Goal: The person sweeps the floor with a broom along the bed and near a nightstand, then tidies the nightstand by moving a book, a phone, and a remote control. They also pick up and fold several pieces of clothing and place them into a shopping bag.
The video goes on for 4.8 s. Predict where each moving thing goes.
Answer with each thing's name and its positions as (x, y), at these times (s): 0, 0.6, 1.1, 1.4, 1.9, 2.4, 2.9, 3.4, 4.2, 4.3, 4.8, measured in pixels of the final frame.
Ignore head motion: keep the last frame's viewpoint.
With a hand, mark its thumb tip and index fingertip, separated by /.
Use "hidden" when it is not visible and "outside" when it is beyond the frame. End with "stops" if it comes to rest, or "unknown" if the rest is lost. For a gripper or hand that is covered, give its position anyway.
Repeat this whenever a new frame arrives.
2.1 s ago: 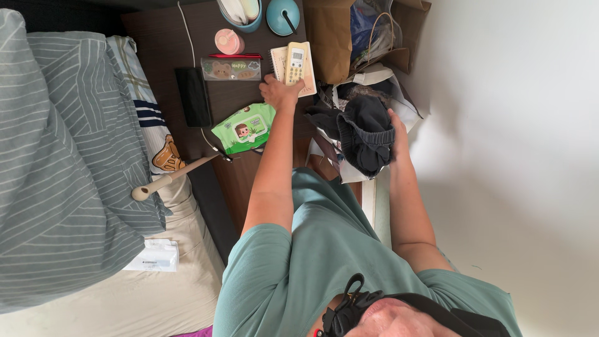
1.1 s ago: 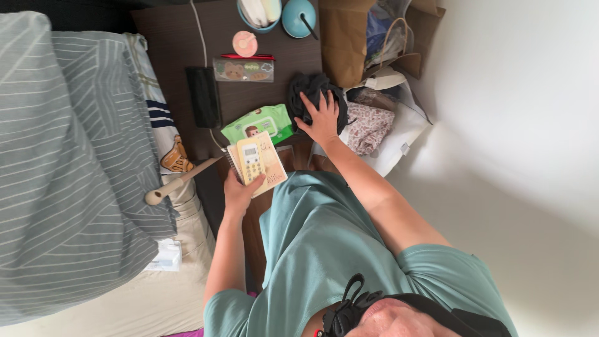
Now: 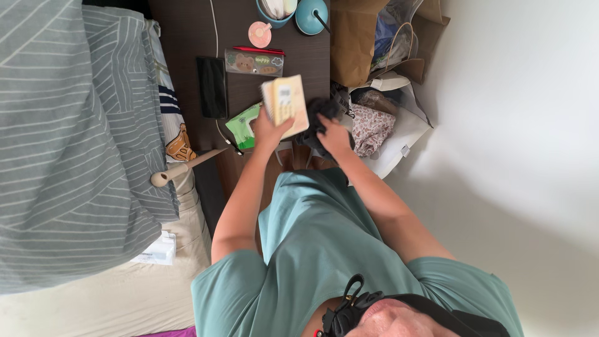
spiral notebook with cream remote control: (285, 105) (309, 74) stops
dark gray shorts: (323, 126) (356, 125) (353, 121) (326, 133) (201, 27) (203, 35) (299, 120) (306, 122) (319, 189) (319, 190) (302, 208)
left hand: (292, 120)/(274, 107) (313, 87)/(286, 72) (240, 95)/(212, 87) (231, 102)/(206, 91) (236, 105)/(214, 91) (235, 104)/(216, 90) (269, 186)/(260, 174) (282, 216)/(273, 209) (315, 204)/(305, 190) (315, 208)/(306, 196) (299, 246)/(285, 232)
right hand: (320, 134)/(320, 112) (362, 125)/(371, 111) (357, 118)/(364, 105) (327, 126)/(327, 110) (184, 41)/(180, 9) (197, 40)/(192, 16) (317, 140)/(312, 127) (320, 146)/(306, 141) (330, 213)/(314, 200) (331, 211)/(317, 189) (307, 212)/(307, 200)

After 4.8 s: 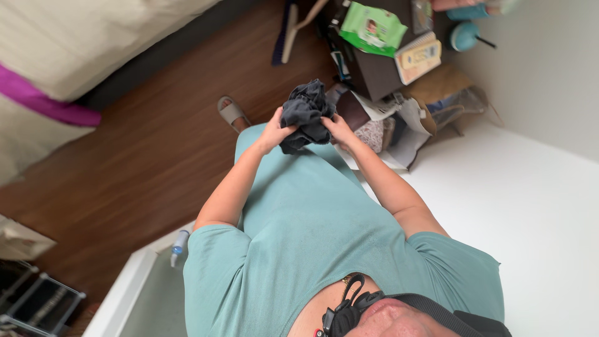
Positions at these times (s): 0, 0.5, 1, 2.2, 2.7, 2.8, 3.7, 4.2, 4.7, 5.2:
dark gray shorts: (305, 115) (270, 91) (254, 71) (226, 51) (226, 91) (219, 99) (214, 136) stops
beige broom with dark blue bristles: (309, 17) (309, 17) (309, 17) (309, 17) (309, 17) (309, 17) (318, 6) (308, 13) (300, 9) (320, 5)
left hand: (297, 125)/(292, 106) (198, 116)/(192, 94) (146, 127)/(140, 108) (168, 141)/(122, 137) (174, 137)/(156, 121) (167, 147)/(153, 128) (234, 171)/(227, 167) (211, 148)/(205, 143) (152, 42)/(139, 32) outside
right hand: (321, 117)/(319, 114) (245, 85)/(247, 87) (201, 67)/(199, 69) (181, 80)/(182, 78) (187, 117)/(186, 113) (192, 106)/(191, 106) outside (292, 9)/outside (284, 13)/outside outside

